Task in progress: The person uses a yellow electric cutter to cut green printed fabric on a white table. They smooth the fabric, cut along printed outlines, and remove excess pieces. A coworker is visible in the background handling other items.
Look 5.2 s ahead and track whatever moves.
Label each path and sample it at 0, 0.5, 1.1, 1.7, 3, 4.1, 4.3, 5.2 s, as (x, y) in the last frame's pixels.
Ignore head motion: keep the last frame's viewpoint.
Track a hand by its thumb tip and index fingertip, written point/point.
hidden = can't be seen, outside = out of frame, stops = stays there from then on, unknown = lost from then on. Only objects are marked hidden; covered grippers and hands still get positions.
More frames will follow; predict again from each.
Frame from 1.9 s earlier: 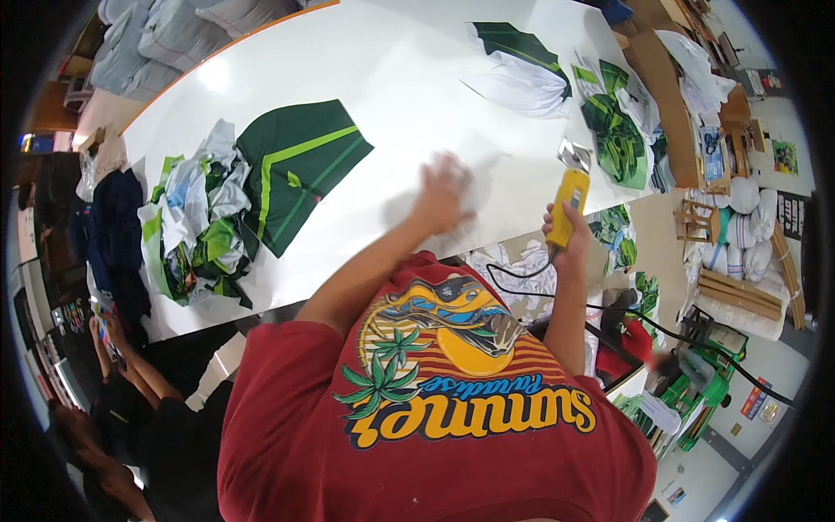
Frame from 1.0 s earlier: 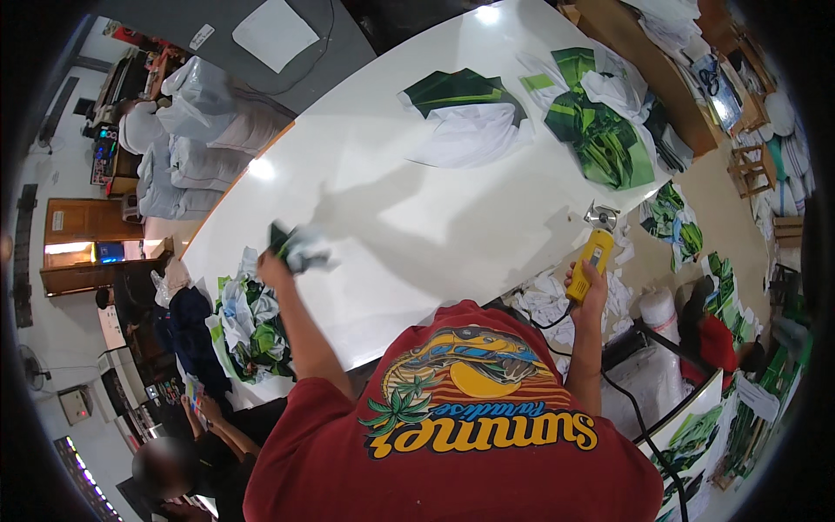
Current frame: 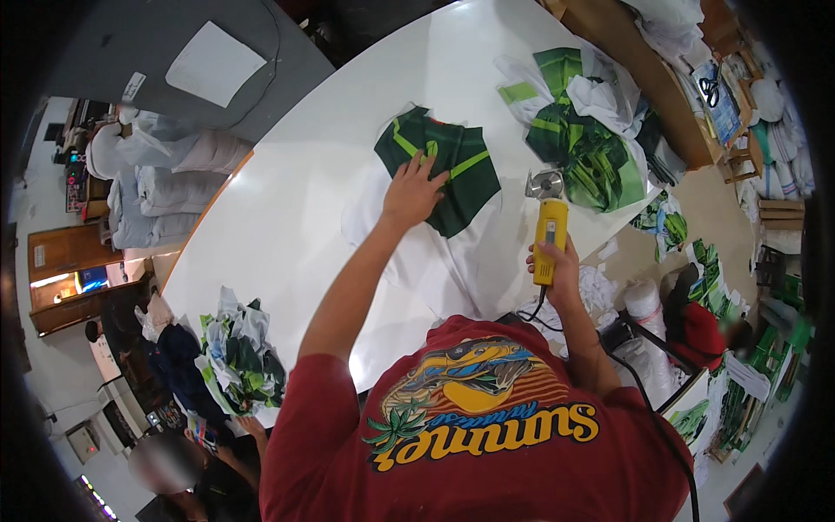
yellow electric cutter: (551, 234) (540, 244) (435, 250) (572, 221) (470, 334) (449, 249) (447, 235) (408, 195)
dark green sleeve panel: (440, 166) (323, 184) (319, 235) (378, 264) (378, 267) stops
left hand: (444, 199)/(448, 181) (358, 180)/(326, 182) (336, 269)/(309, 251) (399, 310)/(357, 280) (406, 338)/(372, 296) (403, 342)/(364, 311) (412, 337)/(371, 313) (408, 329)/(366, 314)
right hand: (541, 242)/(545, 229) (531, 253)/(536, 239) (452, 281)/(452, 229) (564, 255)/(589, 215) (465, 357)/(485, 323) (453, 281)/(464, 237) (455, 266)/(457, 219) (434, 213)/(404, 174)

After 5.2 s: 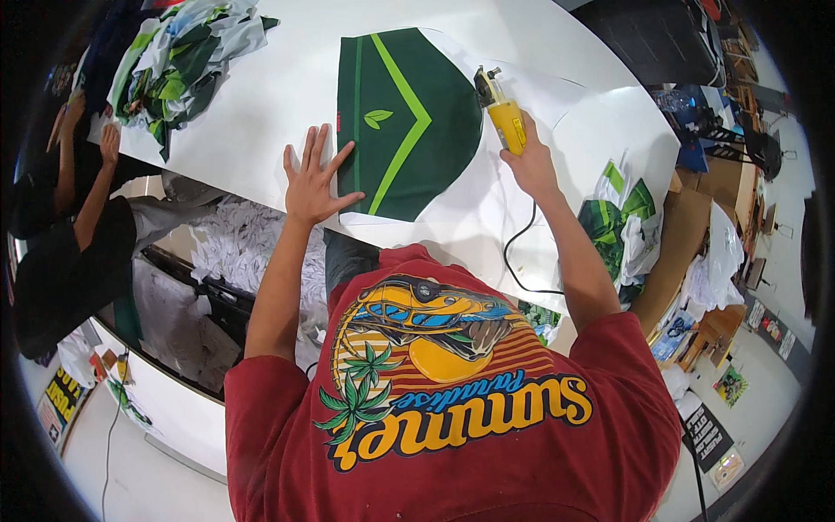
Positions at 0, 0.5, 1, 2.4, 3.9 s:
yellow electric cutter: (505, 121) (493, 90) (471, 62) (482, 321) (456, 176)
dark green sleeve panel: (402, 123) (404, 120) hidden (434, 85) (353, 102)
right hand: (502, 153)/(523, 110) (498, 121)/(508, 73) (480, 92)/(486, 47) (463, 338)/(486, 313) (436, 202)/(479, 176)

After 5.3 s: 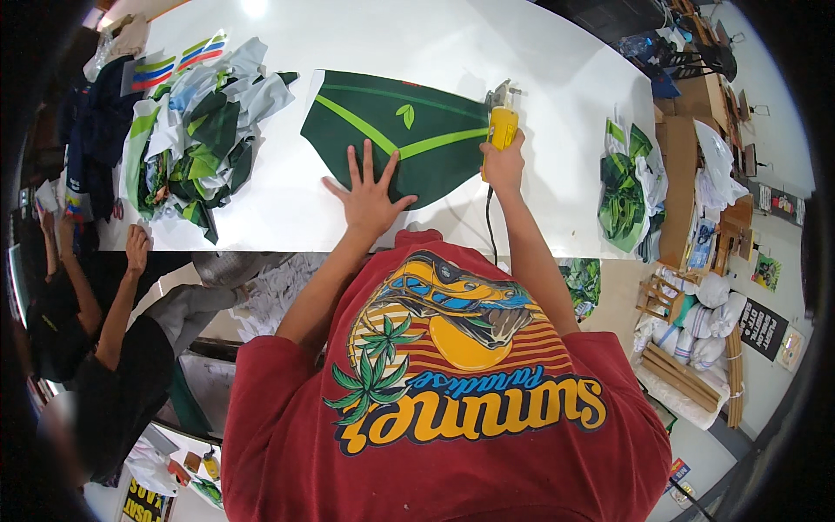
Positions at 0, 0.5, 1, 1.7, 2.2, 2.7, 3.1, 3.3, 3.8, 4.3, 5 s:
yellow electric cutter: (501, 128) (535, 221) (544, 323) (500, 239) (501, 235) (500, 223) (498, 218) (493, 219) (495, 206) (503, 178) (539, 148)
dark green sleeve panel: (398, 134) (367, 143) (500, 146) (430, 135) (424, 133) (418, 130) (413, 129) (410, 126) (407, 123) (404, 121) (380, 147)
left hand: (408, 199)/(391, 154) (408, 152)/(359, 111) (426, 175)/(449, 125) (364, 178)/(356, 143) unknown
right hand: (484, 147)/(516, 131) (519, 242)/(549, 222) (527, 329)/(547, 325) (490, 265)/(518, 230) (489, 258)/(518, 226) (488, 245)/(517, 215) (482, 241)/(515, 214) (474, 240)/(510, 219) (474, 225)/(511, 208) (486, 199)/(520, 183) (531, 155)/(542, 150)

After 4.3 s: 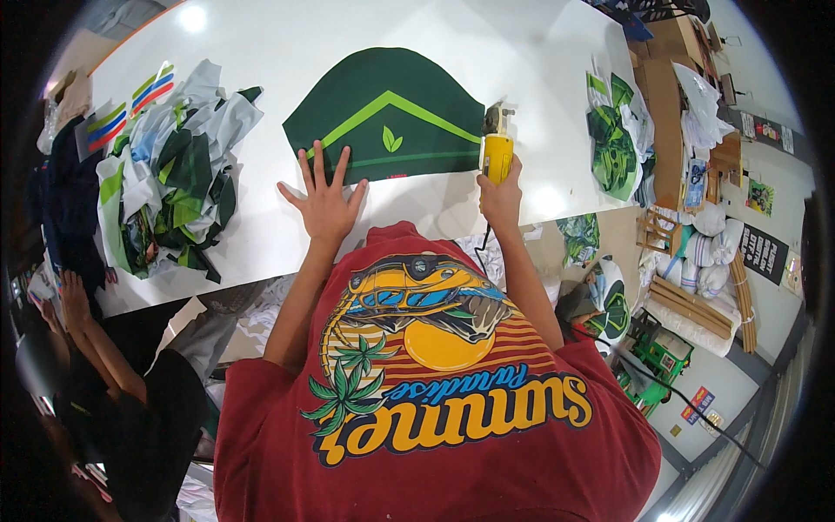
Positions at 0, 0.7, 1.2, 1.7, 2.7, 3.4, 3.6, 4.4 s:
yellow electric cutter: (497, 154) (526, 115) (528, 130) (528, 130) (528, 130) hidden hidden (527, 127)
dark green sleeve panel: (389, 119) (371, 153) (206, 206) (218, 201) (218, 201) hidden hidden hidden
large green, blue and white printed fabric: (612, 149) (612, 149) (612, 149) (612, 149) hidden (380, 140) (370, 141) (343, 106)
left hand: (363, 181)/(347, 148) (282, 179)/(281, 179) (179, 191)/(164, 197) (338, 176)/(296, 162) (720, 150)/(715, 66) (315, 177)/(291, 153) (405, 212)/(417, 163) (409, 159)/(388, 146)
right hand: (482, 177)/(513, 154) (519, 123)/(528, 116) (465, 182)/(471, 158) (594, 155)/(606, 156) unknown

